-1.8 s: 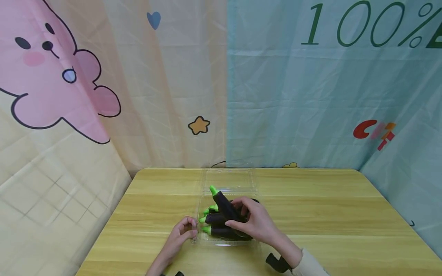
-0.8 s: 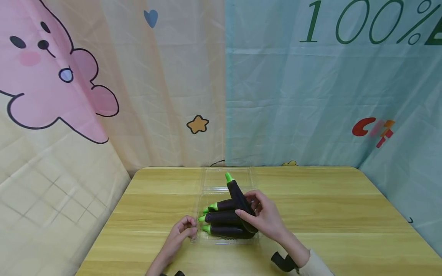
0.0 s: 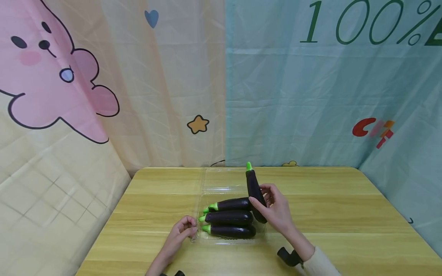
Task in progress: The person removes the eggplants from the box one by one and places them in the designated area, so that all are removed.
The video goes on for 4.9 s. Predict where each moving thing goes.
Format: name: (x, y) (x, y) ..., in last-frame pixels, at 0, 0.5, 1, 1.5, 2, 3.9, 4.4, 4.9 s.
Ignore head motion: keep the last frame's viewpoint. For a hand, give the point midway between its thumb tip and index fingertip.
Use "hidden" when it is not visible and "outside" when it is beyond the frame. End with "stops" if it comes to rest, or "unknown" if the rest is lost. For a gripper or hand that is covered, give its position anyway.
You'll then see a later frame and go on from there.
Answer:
purple eggplant with green stem: (256, 194) (264, 185) (269, 181) (269, 178) (269, 177) (268, 191) stops
right hand: (254, 195) (263, 186) (269, 182) (268, 179) (269, 177) (268, 192) stops

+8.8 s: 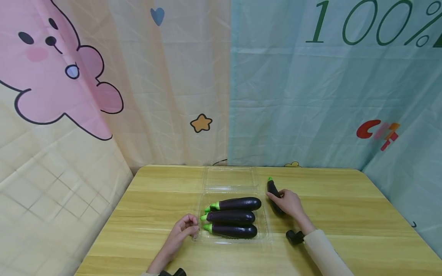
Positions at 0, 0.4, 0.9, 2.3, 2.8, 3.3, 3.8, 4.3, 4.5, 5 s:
right hand: (273, 197) (274, 195) (275, 193) (243, 200) (232, 213) (230, 219) stops

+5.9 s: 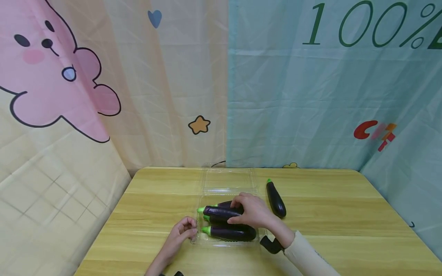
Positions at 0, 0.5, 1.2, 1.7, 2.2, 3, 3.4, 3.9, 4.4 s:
purple eggplant with green stem: (227, 215) (226, 210) (227, 205) (229, 200) (232, 197) (241, 193) (250, 193) (262, 190) (273, 189)
right hand: (228, 217) (229, 215) (230, 210) (230, 205) (232, 203) (242, 198) (251, 196) (263, 193) (272, 190)

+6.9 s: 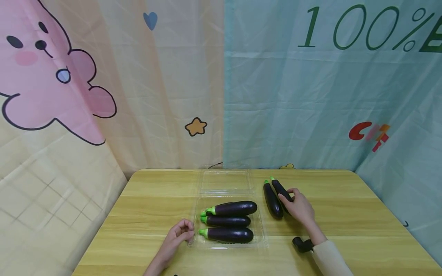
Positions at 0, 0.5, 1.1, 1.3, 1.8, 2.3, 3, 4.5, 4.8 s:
right hand: (283, 195) (284, 197) (283, 198) (283, 198) (284, 198) (284, 198) (284, 198) (264, 192) (258, 194)

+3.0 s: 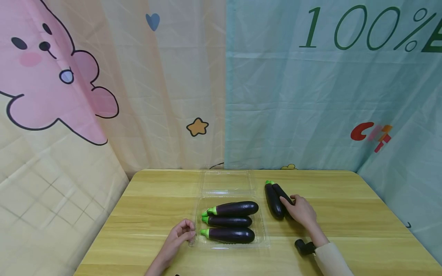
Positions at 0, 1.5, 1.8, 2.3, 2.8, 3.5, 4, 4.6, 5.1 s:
right hand: (286, 199) (265, 192) (259, 194) (249, 197) (243, 202) (236, 207) (236, 207) (235, 212) (234, 212)

